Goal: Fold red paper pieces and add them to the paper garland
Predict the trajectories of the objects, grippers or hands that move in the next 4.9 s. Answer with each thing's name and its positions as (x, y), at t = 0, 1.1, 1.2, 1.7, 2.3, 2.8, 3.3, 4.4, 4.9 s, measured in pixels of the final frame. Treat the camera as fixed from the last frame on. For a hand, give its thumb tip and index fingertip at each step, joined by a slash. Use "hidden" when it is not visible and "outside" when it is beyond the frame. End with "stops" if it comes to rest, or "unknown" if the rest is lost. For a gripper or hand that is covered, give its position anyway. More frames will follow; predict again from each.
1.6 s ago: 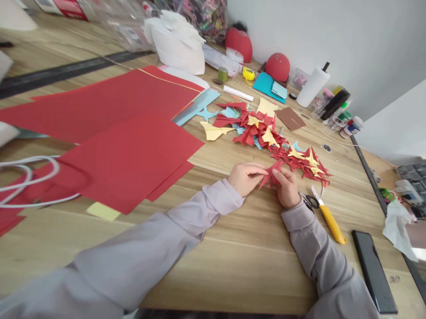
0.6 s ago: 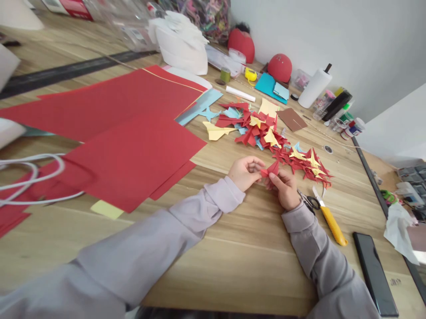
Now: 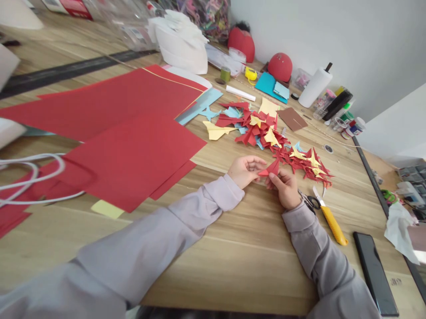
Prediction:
left hand: (269, 175)/(267, 165) (272, 173)/(268, 169) (271, 174)/(267, 169) (271, 174)/(267, 167) (270, 165)/(267, 164) (271, 178)/(267, 168) (271, 175)/(270, 167) (267, 167)/(266, 163) (270, 167)/(266, 164)

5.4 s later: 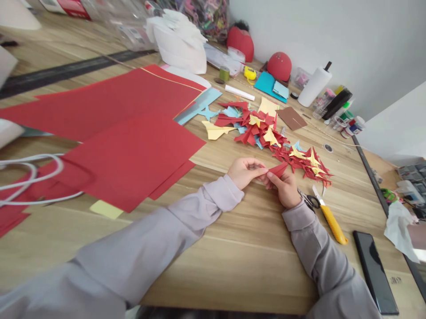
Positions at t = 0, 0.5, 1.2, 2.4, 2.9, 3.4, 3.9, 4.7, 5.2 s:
left hand: (272, 170)/(267, 169) (266, 157)/(265, 169) (268, 164)/(264, 169) (271, 170)/(265, 166) (272, 175)/(267, 166) (271, 176)/(265, 166) (272, 173)/(266, 166) (264, 160)/(264, 160) (269, 170)/(264, 161)

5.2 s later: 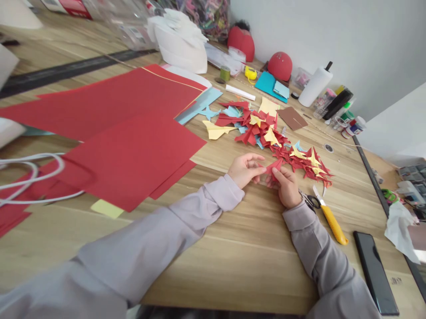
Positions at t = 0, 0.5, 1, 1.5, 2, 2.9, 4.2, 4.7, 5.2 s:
folded red paper star: (274, 167) (273, 167) (271, 164) (270, 163) (270, 163) (268, 168) (269, 167) (271, 169) (268, 178)
right hand: (274, 169)/(269, 176) (269, 170)/(269, 179) (273, 171)/(273, 167) (274, 170)/(276, 160) (273, 169)/(277, 160) (272, 171)/(274, 162) (273, 169)/(272, 175) (273, 168)/(272, 179) (273, 170)/(271, 173)

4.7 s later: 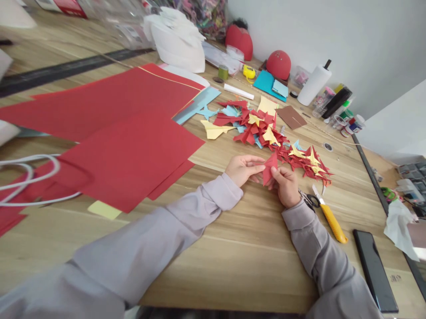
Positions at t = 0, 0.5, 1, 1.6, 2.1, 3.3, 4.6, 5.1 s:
folded red paper star: (270, 168) (267, 178) (272, 161) (266, 161) (268, 167) (265, 167) (267, 163) (268, 163)
black-handled scissors: (309, 199) (309, 199) (309, 199) (309, 199) (309, 199) (309, 199) (305, 200) (287, 207)
left hand: (268, 168)/(266, 161) (268, 168)/(263, 163) (265, 171)/(266, 159) (272, 173)/(267, 165) (271, 176)/(264, 170) (269, 166)/(264, 168) (271, 164)/(264, 163) (271, 162)/(266, 163)
right hand: (272, 168)/(271, 179) (272, 170)/(270, 172) (276, 166)/(276, 169) (271, 169)/(269, 174) (274, 176)/(266, 184) (265, 180)/(262, 180) (310, 209)/(308, 204) (288, 216)/(286, 210)

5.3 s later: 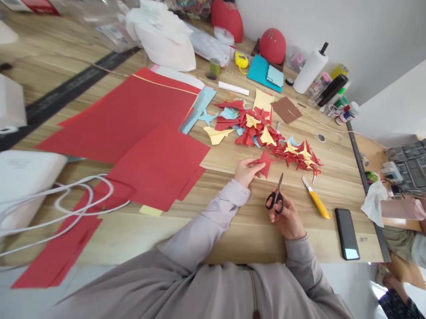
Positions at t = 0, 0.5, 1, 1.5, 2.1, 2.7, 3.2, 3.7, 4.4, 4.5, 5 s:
right hand: (274, 206)/(272, 194) (270, 203)/(267, 196) (271, 200)/(266, 194) stops

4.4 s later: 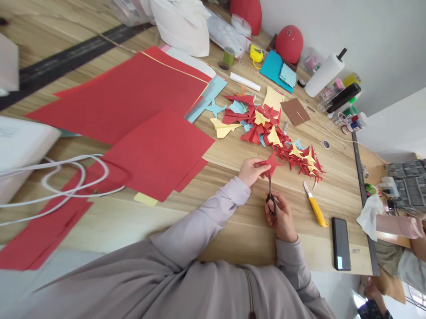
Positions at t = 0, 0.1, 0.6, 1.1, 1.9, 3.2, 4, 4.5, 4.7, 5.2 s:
black-handled scissors: (270, 196) (270, 196) (271, 196) (271, 196) (271, 197) (299, 198) stops
right hand: (270, 200)/(268, 195) (269, 201)/(268, 195) (270, 200)/(268, 196) (269, 200)/(268, 196) (268, 201)/(268, 197) (271, 173)/(269, 174) (272, 173)/(273, 173) (272, 172)/(272, 172) (276, 170)/(274, 171) (275, 168)/(278, 176)

